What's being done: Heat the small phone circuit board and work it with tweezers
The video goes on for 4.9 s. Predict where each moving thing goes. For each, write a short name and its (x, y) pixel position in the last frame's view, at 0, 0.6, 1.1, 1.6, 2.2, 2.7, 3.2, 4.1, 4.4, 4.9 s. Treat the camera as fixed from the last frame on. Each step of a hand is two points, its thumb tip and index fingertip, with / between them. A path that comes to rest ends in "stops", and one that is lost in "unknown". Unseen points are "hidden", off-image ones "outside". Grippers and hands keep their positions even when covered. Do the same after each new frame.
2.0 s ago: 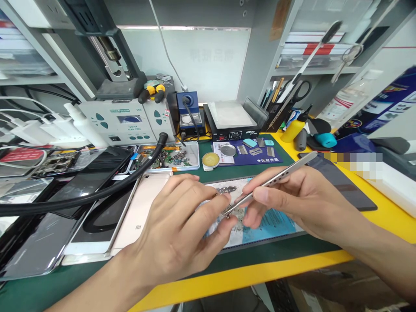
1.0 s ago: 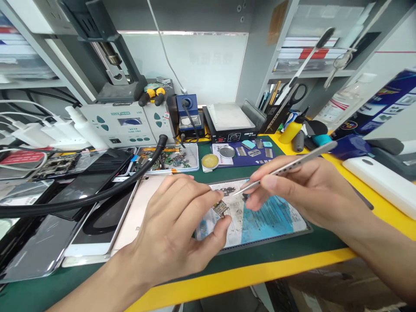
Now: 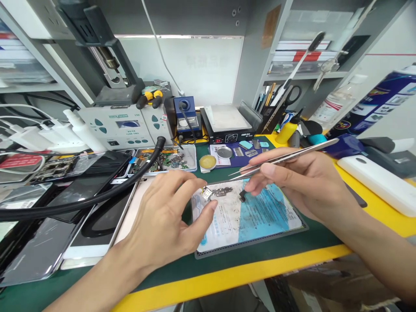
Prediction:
metal tweezers with perforated handle: (281, 159) (280, 157) (274, 166) (263, 176) (263, 168) (266, 164) (270, 164) (299, 183) (299, 183) (283, 169)
small phone circuit board: (207, 193) (208, 198) (213, 203) (217, 206) (224, 206) (222, 200) (218, 198) (209, 201) (210, 201) (211, 191)
left hand: (208, 203)/(206, 188) (209, 205)/(210, 192) (217, 211)/(212, 198) (223, 216)/(213, 202) (221, 223)/(225, 184) (217, 216)/(222, 187) (210, 209)/(214, 198) (203, 209)/(210, 195) (204, 210)/(210, 196) (206, 189)/(217, 198)
right hand: (261, 169)/(250, 166) (260, 164)/(251, 163) (256, 173)/(248, 176) (251, 183)/(243, 187) (252, 171)/(245, 177) (253, 168)/(247, 174) (256, 167)/(249, 171) (265, 199)/(256, 191) (264, 197)/(255, 190) (266, 177)/(255, 174)

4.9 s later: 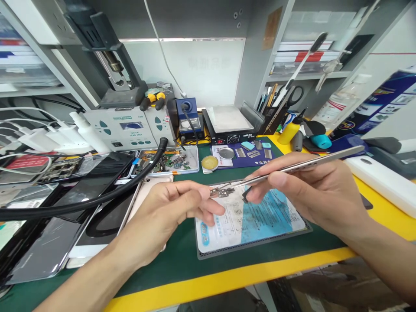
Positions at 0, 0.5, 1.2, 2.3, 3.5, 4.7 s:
metal tweezers with perforated handle: (286, 170) (301, 176) (314, 178) (293, 172) (279, 166) (310, 184)
left hand: (209, 190)/(219, 199) (208, 189)/(218, 208) (210, 207)/(219, 195) (210, 197)/(219, 212) (211, 207)/(216, 197) (213, 205)/(217, 195)
right hand: (268, 178)/(258, 175) (265, 189)/(257, 180) (269, 190)/(261, 182) (266, 184)/(257, 184) (265, 174)/(255, 173) (267, 198)/(256, 193)

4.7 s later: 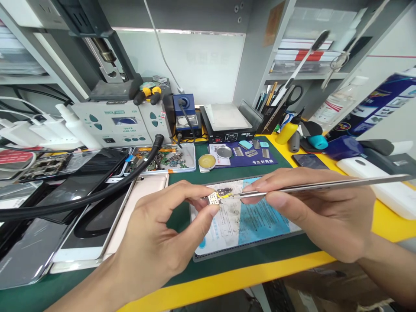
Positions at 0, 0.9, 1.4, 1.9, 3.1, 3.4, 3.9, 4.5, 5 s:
metal tweezers with perforated handle: (315, 186) (311, 182) (318, 177) (308, 177) (306, 176) (318, 175) (314, 196) (330, 189) (331, 183)
small phone circuit board: (213, 198) (214, 199) (211, 196) (203, 200) (204, 194) (215, 198) (220, 203) stops
left hand: (211, 206)/(214, 195) (211, 207)/(214, 202) (209, 192)/(211, 206) (203, 193)/(206, 204) (201, 190)/(207, 198) (210, 207)/(208, 188) (211, 217)/(215, 198) (213, 217)/(216, 212) (212, 214)/(214, 210)
right hand: (267, 199)/(257, 194) (265, 192)/(258, 190) (269, 188)/(261, 186) (266, 186)/(255, 183) (265, 184)/(256, 181) (267, 184)/(257, 178) (268, 202)/(258, 197) (278, 194)/(268, 192) (275, 193)/(270, 192)

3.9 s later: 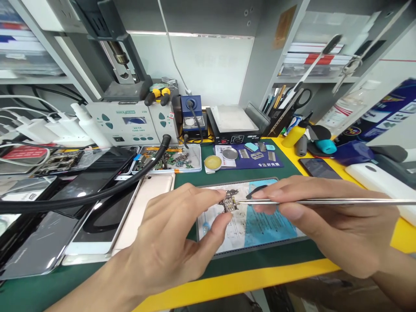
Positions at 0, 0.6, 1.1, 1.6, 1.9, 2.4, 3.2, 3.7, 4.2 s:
metal tweezers with perforated handle: (328, 201) (345, 194) (346, 188) (317, 169) (323, 161) (315, 155) (269, 173) (269, 172) (307, 164)
small phone circuit board: (229, 205) (229, 204) (229, 203) (216, 191) (215, 190) (218, 190) (230, 197) (231, 197) (221, 190)
left hand: (219, 217)/(225, 199) (221, 217)/(226, 213) (220, 215)/(223, 211) (210, 186)/(210, 198) (212, 186)/(209, 196) (214, 200)/(211, 188) (221, 207)/(226, 206) (221, 206)/(227, 207) (213, 195)/(215, 197)
right hand: (278, 205)/(271, 200) (288, 198)/(280, 195) (286, 196)/(283, 195) (291, 172)/(286, 172) (289, 166)/(283, 167) (296, 156)/(289, 175) (247, 203)/(251, 202) (249, 205)/(253, 204) (300, 148)/(267, 173)

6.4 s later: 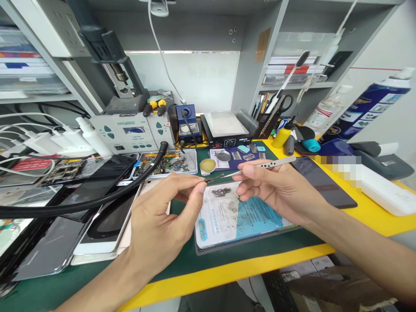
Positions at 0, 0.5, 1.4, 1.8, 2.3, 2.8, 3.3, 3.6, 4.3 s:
metal tweezers with perforated handle: (254, 168) (254, 168) (279, 184) (278, 187) (278, 190) (290, 177) (270, 206) (278, 202) (272, 183)
small phone circuit board: (209, 180) (209, 181) (205, 185) (204, 187) (206, 187) (205, 187) (215, 195) (217, 193) (221, 193)
left hand: (202, 188)/(205, 186) (202, 189)/(205, 186) (200, 182)/(200, 188) (200, 184)/(200, 190) (201, 183)/(200, 190) (201, 182)/(201, 190) (212, 190)/(211, 200) (209, 187)/(214, 204) (215, 204)/(217, 192)
right hand: (245, 168)/(238, 172) (245, 169)/(239, 172) (244, 190)/(242, 182) (241, 194)/(237, 187) (244, 196)/(237, 192) (250, 179)/(246, 174) (239, 201)/(233, 190) (239, 196)/(237, 190) (238, 191)/(237, 179)

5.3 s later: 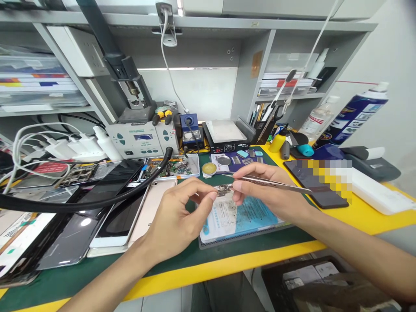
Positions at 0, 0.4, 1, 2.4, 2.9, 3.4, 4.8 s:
metal tweezers with perforated handle: (263, 182) (265, 182) (268, 189) (269, 195) (268, 187) (270, 194) (268, 206)
left hand: (214, 196)/(218, 199) (214, 200)/(217, 196) (213, 199)/(216, 203) (216, 196)/(212, 203) (219, 195)/(216, 203) (219, 195)/(215, 201) (216, 193)/(210, 202)
right hand: (233, 186)/(234, 180) (233, 186)/(236, 180) (233, 187)/(236, 183) (233, 189)/(235, 187) (231, 183)/(236, 181) (234, 188)/(237, 185) (234, 198)/(232, 194)

